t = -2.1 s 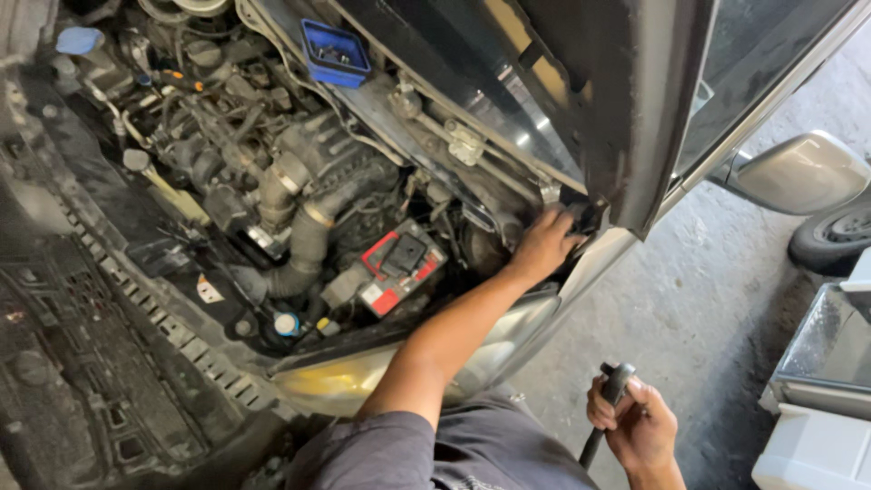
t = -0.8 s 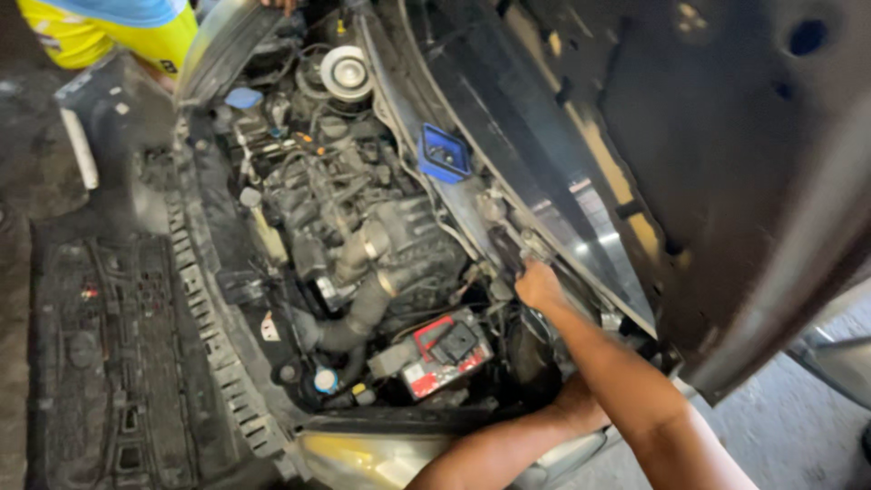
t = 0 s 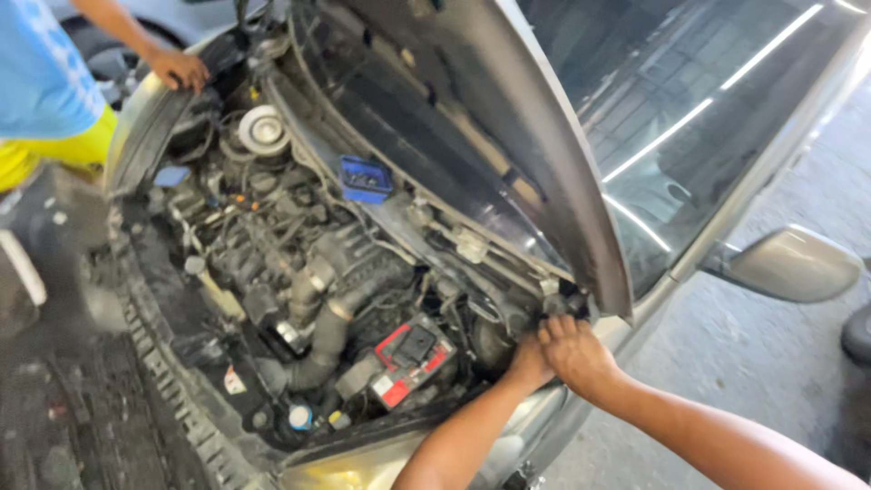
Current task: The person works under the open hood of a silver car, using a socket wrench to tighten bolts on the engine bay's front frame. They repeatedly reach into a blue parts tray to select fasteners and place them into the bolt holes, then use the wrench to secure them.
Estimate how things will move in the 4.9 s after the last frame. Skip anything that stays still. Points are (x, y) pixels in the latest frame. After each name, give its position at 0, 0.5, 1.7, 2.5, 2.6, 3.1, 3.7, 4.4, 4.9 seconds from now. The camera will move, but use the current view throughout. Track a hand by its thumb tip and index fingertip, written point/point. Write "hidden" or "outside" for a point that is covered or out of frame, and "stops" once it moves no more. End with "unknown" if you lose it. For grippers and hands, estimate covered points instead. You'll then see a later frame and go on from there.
black socket wrench: hidden hidden hidden hidden hidden hidden (578, 381) (567, 407) (548, 456)
small dark socket: hidden hidden hidden hidden hidden hidden hidden (545, 368) (547, 420)
left hand: (563, 349)/(560, 342) (558, 343)/(555, 336) (562, 346)/(558, 337) (565, 341)/(562, 326) (566, 343)/(561, 326) (555, 344)/(554, 334) (570, 361)/(575, 341) (504, 356)/(547, 353) (494, 404)/(553, 401)
right hand: (555, 351)/(546, 328) (549, 344)/(548, 334) (552, 344)/(551, 333) (547, 338)/(550, 328) (546, 341)/(547, 332) (545, 347)/(549, 333) (568, 407)/(572, 397) (599, 436)/(581, 426) (567, 442)/(536, 459)

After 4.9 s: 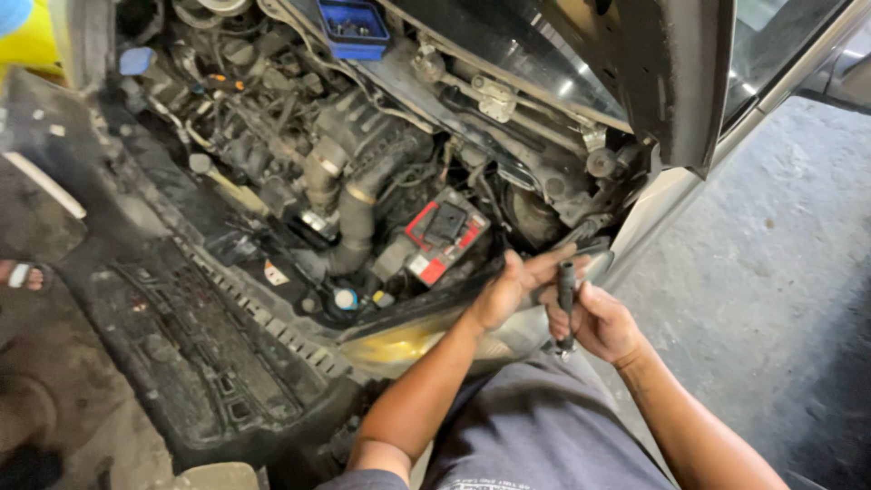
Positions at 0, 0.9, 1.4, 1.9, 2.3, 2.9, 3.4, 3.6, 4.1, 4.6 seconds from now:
black socket wrench: (566, 302) (572, 407) outside outside outside outside outside outside outside (111, 267)
small dark socket: (566, 268) hidden hidden hidden hidden hidden outside outside outside hidden
left hand: (506, 257)/(574, 249) (581, 425)/(566, 405) outside outside outside outside outside outside outside (76, 265)/(75, 259)
right hand: (587, 288)/(554, 306) (578, 420)/(567, 405) outside outside outside outside outside outside outside (98, 269)/(107, 273)

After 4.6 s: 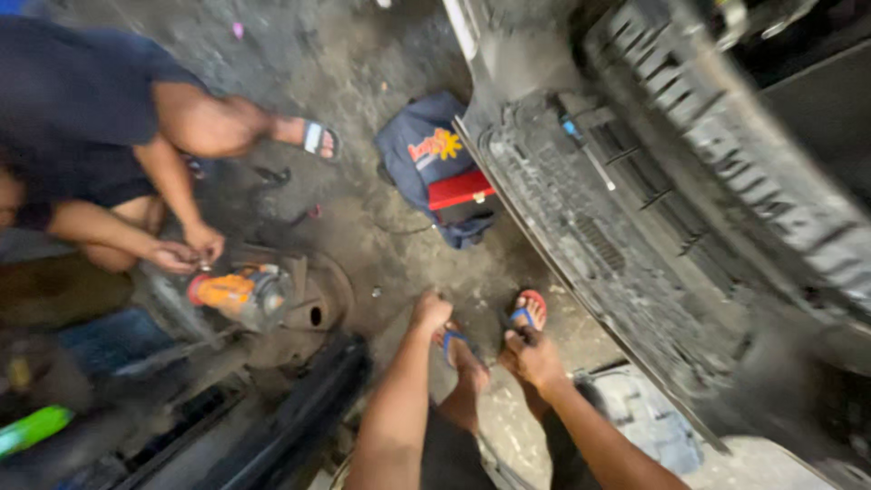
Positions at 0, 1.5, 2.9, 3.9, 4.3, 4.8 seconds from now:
black socket wrench: (525, 336) hidden hidden (434, 309) (485, 294) outside
left hand: (452, 298)/(440, 280) (451, 214)/(444, 206) (436, 221)/(429, 214) (435, 273)/(441, 292) (478, 246)/(479, 260) (603, 476)/(609, 448)
right hand: (512, 337)/(512, 338) (462, 229)/(470, 227) (456, 238)/(463, 236) (434, 307)/(435, 306) (487, 287)/(482, 300) outside

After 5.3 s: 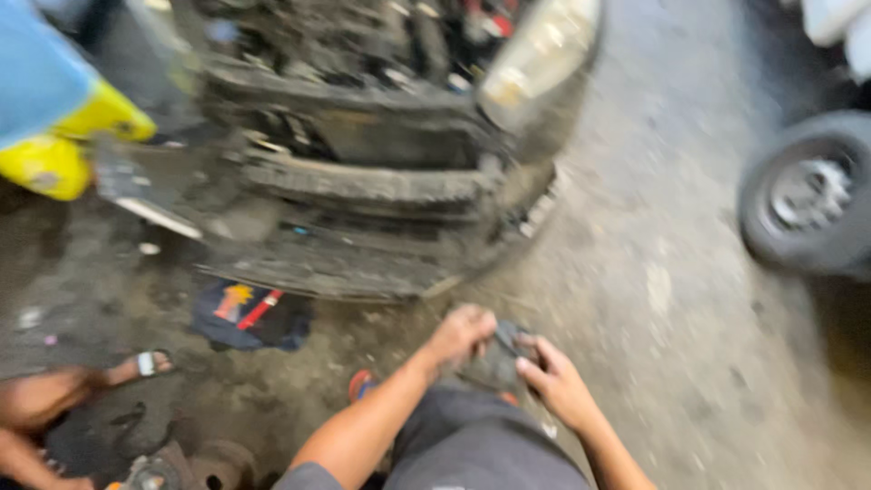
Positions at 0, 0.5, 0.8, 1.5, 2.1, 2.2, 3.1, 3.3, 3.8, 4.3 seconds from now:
black socket wrench: (504, 340) (677, 280) (774, 165) (649, 4) outside outside outside outside outside outside
left hand: (495, 322)/(496, 332) (682, 274)/(688, 278) (770, 169)/(777, 154) (653, 9)/(644, 9) outside outside outside outside outside outside
right hand: (520, 365)/(515, 345) (717, 321)/(705, 295) (801, 170)/(780, 178) outside outside outside outside outside outside outside

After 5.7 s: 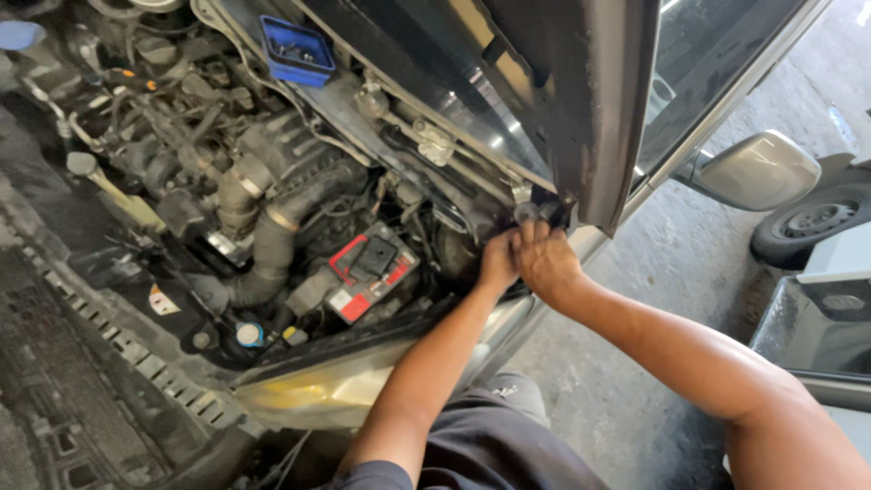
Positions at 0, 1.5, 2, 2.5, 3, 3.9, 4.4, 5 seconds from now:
black socket wrench: hidden hidden hidden hidden hidden hidden (369, 186) (313, 91)
left hand: (528, 240)/(529, 237) (531, 236)/(533, 227) (535, 233)/(538, 226) (537, 240)/(537, 228) (534, 239)/(532, 234) (530, 235)/(527, 232) (383, 177)/(376, 168) (319, 78)/(305, 82)
right hand: (524, 251)/(527, 237) (522, 247)/(534, 231) (530, 243)/(537, 238) (528, 247)/(532, 241) (531, 242)/(535, 227) (521, 243)/(525, 233) (450, 240)/(455, 218) (396, 185)/(406, 173)

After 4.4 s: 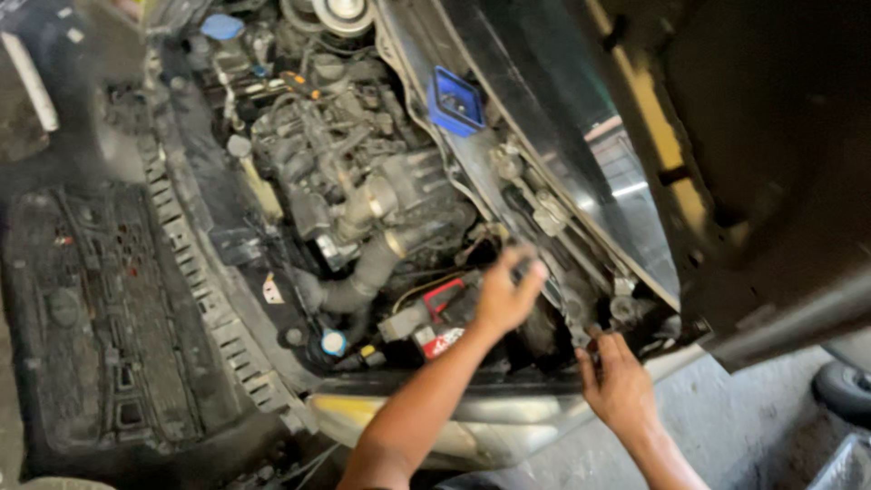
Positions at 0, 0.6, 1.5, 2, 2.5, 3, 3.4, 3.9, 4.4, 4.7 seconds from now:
black socket wrench: (521, 269) (485, 152) (481, 151) hidden hidden hidden hidden hidden hidden (500, 153)
left hand: (541, 269)/(532, 254) (497, 145)/(479, 141) (485, 159)/(488, 147) (483, 147)/(489, 143) (487, 158)/(485, 152) (492, 164)/(488, 155) (497, 161)/(495, 151) (496, 157)/(492, 150) (496, 167)/(495, 156) (491, 156)/(494, 156)
right hand: (580, 351)/(591, 330) (541, 274)/(552, 265) (489, 151)/(491, 139) (474, 164)/(487, 152) (483, 172)/(487, 166) (482, 172)/(497, 164) (480, 165)/(488, 158) (482, 162)/(490, 156) (483, 168)/(490, 155) (515, 142)/(527, 145)

